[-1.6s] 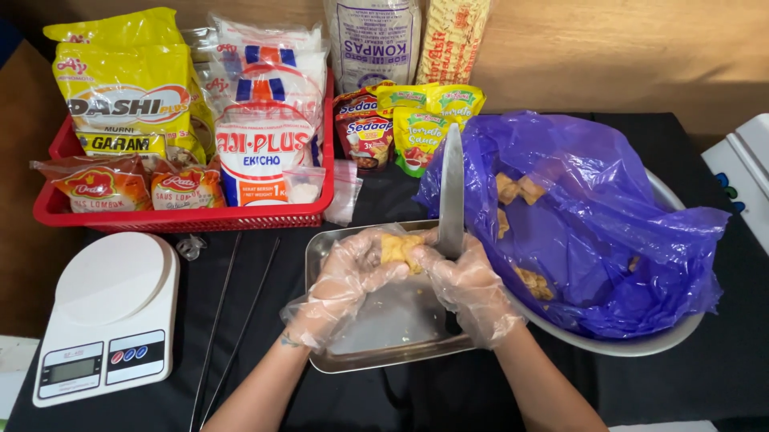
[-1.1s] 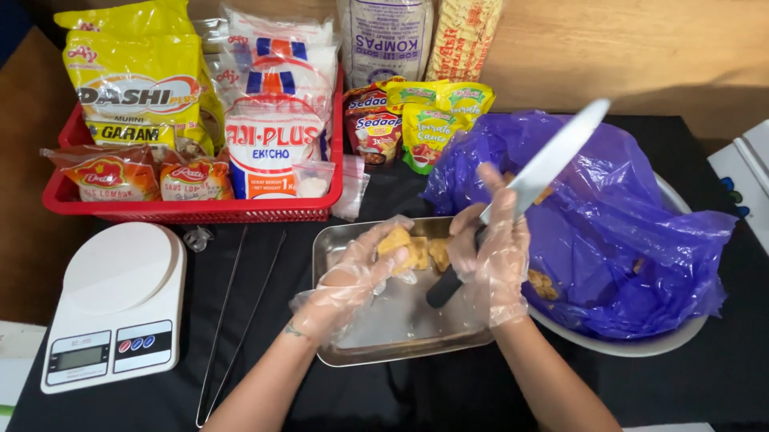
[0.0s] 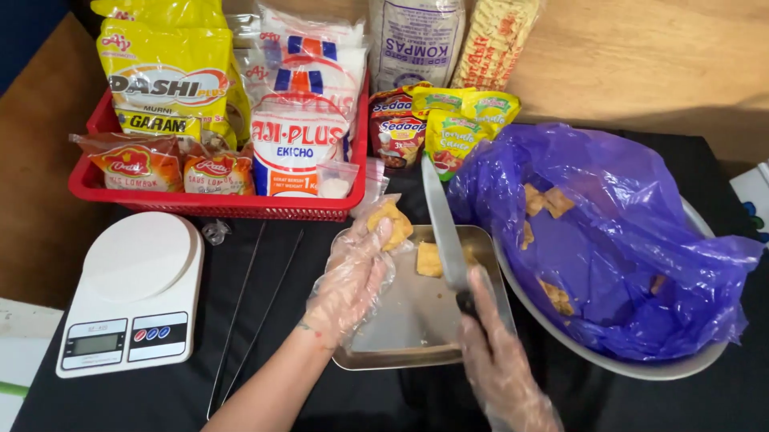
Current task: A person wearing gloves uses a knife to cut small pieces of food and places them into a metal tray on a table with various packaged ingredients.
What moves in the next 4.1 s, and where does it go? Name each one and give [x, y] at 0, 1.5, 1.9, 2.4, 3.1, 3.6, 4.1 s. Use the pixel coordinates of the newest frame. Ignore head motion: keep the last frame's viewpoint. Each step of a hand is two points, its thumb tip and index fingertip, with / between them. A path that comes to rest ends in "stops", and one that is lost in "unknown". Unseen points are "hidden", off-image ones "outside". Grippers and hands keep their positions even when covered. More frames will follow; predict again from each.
black-handled kitchen knife: [452, 254] [442, 253] [418, 278] [438, 248] [425, 287] [433, 255] [420, 254]
fried tofu piece: [390, 224] [418, 257] [391, 237] [430, 260] [410, 232] [440, 261] [416, 242]
left hand: [388, 222]/[393, 198] [428, 263]/[434, 230] [396, 235]/[398, 204] [428, 265]/[442, 237] [403, 236]/[419, 225] [434, 270]/[443, 261] [410, 259]/[417, 216]
right hand: [466, 322]/[478, 270] [447, 323]/[459, 275] [434, 354]/[441, 304] [448, 326]/[460, 278] [438, 358]/[445, 308] [450, 343]/[457, 294] [434, 328]/[440, 278]

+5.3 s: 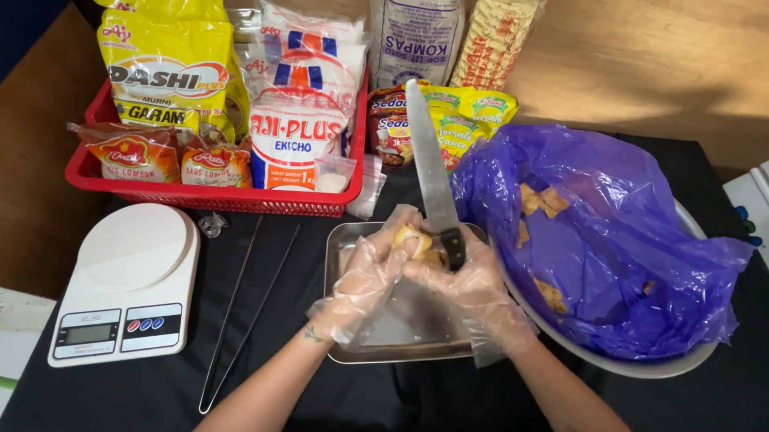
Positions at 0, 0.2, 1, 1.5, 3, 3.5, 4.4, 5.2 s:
black-handled kitchen knife: [437, 186] [459, 177] [493, 189] [495, 190] [495, 191] [496, 189] [499, 189] [482, 190]
left hand: [421, 241]/[415, 208] [419, 234]/[413, 210] [408, 223]/[406, 224] [403, 222]/[405, 222] [407, 225]/[404, 221] [407, 235]/[409, 219] [395, 220]/[397, 217] [406, 251]/[406, 233]
right hand: [404, 272]/[428, 230] [422, 248]/[439, 233] [447, 238]/[448, 231] [449, 238]/[450, 230] [449, 239]/[452, 228] [450, 239]/[453, 226] [452, 239]/[454, 226] [443, 233]/[448, 224]

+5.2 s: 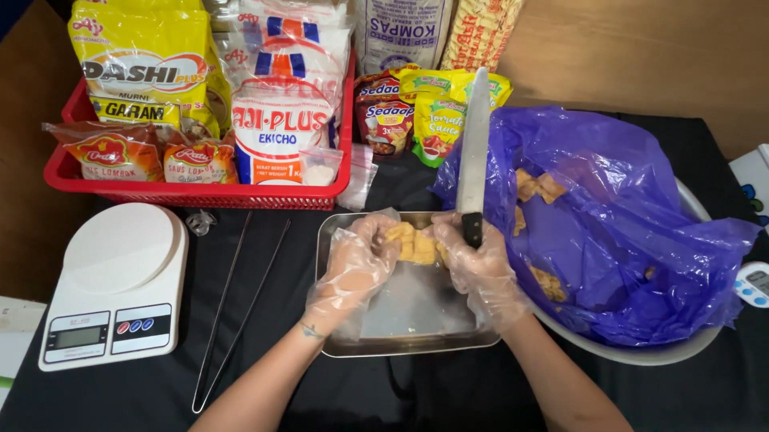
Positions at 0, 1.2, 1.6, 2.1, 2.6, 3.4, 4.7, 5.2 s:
black-handled kitchen knife: [471, 178] [543, 165] [535, 172] [578, 148] [513, 164] [459, 194] stops
fried tofu piece: [407, 241] [388, 249] [388, 249] [388, 249] hidden hidden hidden hidden
fried tofu piece: [549, 187] [547, 186] [545, 190] [547, 195] [437, 217] [418, 233] [415, 232] [412, 234]
left hand: [396, 243]/[396, 224] [379, 206]/[382, 230] [378, 209]/[381, 232] [384, 206]/[387, 230] [413, 246]/[409, 222] [418, 243]/[409, 218] [409, 231]/[406, 213] [405, 225]/[407, 211]
right hand: [431, 223]/[437, 214] [545, 196]/[552, 201] [539, 202]/[545, 177] [557, 194]/[562, 183] [459, 217]/[461, 200] [421, 230]/[433, 225] [430, 229]/[439, 246] [428, 237]/[421, 238]

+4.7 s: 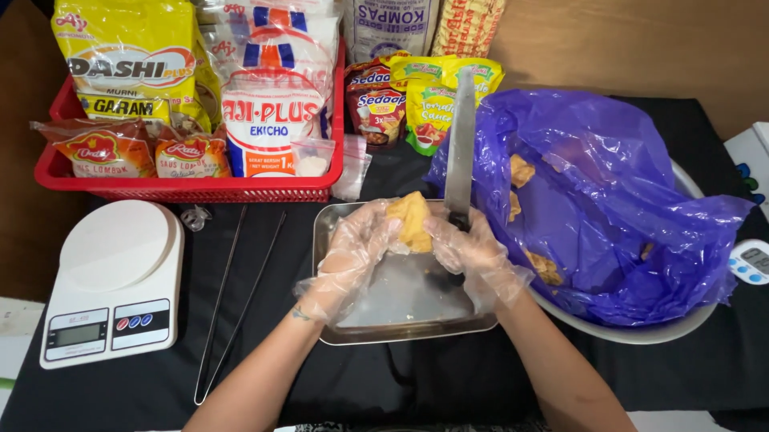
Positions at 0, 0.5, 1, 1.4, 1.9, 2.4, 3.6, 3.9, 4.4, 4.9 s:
left hand: [404, 219]/[400, 201] [400, 213]/[401, 199] [402, 213]/[404, 204] [403, 220]/[399, 219] [406, 212]/[406, 222] [405, 209]/[409, 215] [402, 212]/[406, 211] [401, 213]/[405, 212] [413, 226]/[403, 204] [420, 236]/[408, 214]
right hand: [425, 217]/[434, 233] [423, 225]/[416, 226] [423, 224]/[418, 224] [427, 226]/[418, 214] [428, 219]/[424, 224] [427, 226]/[425, 220] [425, 229]/[427, 216] [425, 231]/[428, 216] [406, 241]/[413, 205] [410, 234]/[422, 214]

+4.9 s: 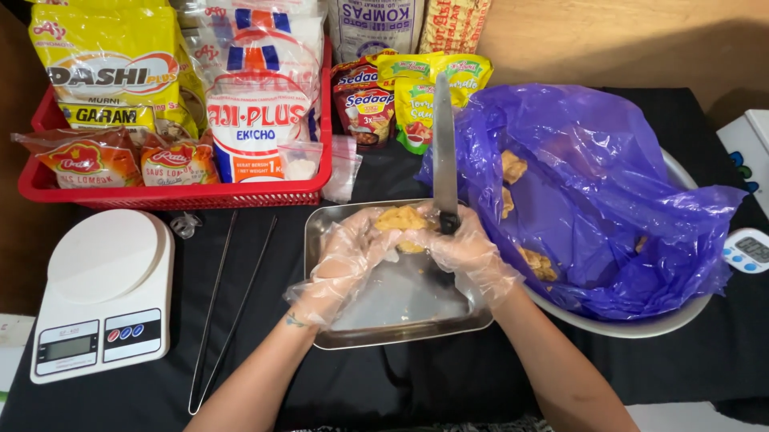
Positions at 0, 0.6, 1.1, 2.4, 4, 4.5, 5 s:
black-handled kitchen knife: [446, 178] [434, 175] [452, 178] [421, 189] [373, 226] [384, 198] [373, 219]
fried tofu piece: [401, 221] [395, 227] [392, 221] [365, 204] [329, 195] [372, 217] [349, 210]
left hand: [411, 236]/[399, 214] [409, 237]/[403, 213] [404, 230]/[392, 210] [376, 215]/[358, 175] [342, 191]/[330, 180] [394, 216]/[383, 195] [361, 197]/[363, 186]
right hand: [402, 234]/[414, 213] [397, 234]/[407, 209] [406, 226]/[415, 211] [408, 230]/[411, 197] [393, 265]/[386, 220] [403, 252]/[389, 209] [392, 275]/[380, 216]

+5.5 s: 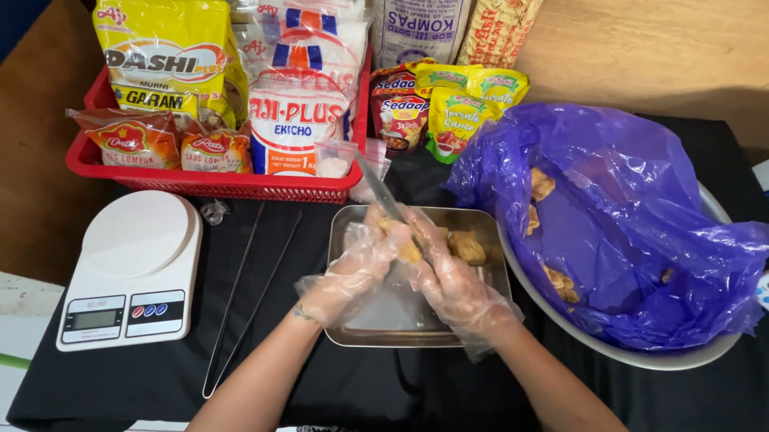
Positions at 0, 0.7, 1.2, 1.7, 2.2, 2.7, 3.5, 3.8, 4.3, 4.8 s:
black-handled kitchen knife: [400, 222] [420, 226] [431, 220] [454, 216] [476, 206] [468, 212] [477, 208] [471, 209] [448, 200] [443, 203]
fried tofu piece: [394, 232] [413, 230] [411, 232] [415, 221] [424, 214] [415, 221] [420, 216] [420, 215] [420, 228] [416, 234]
left hand: [429, 234]/[410, 210] [425, 245]/[408, 209] [420, 238]/[411, 208] [406, 216]/[409, 204] [412, 224]/[408, 199] [418, 225]/[410, 203] [408, 230]/[416, 196] [395, 230]/[405, 188] [422, 244]/[413, 185] [423, 239]/[428, 216]
right hand: [414, 264]/[415, 214] [423, 253]/[422, 212] [425, 250]/[429, 217] [453, 240]/[442, 208] [439, 220]/[452, 231] [435, 224]/[448, 242] [450, 206]/[450, 226] [439, 228]/[445, 228] [410, 255]/[428, 222] [416, 232]/[424, 222]

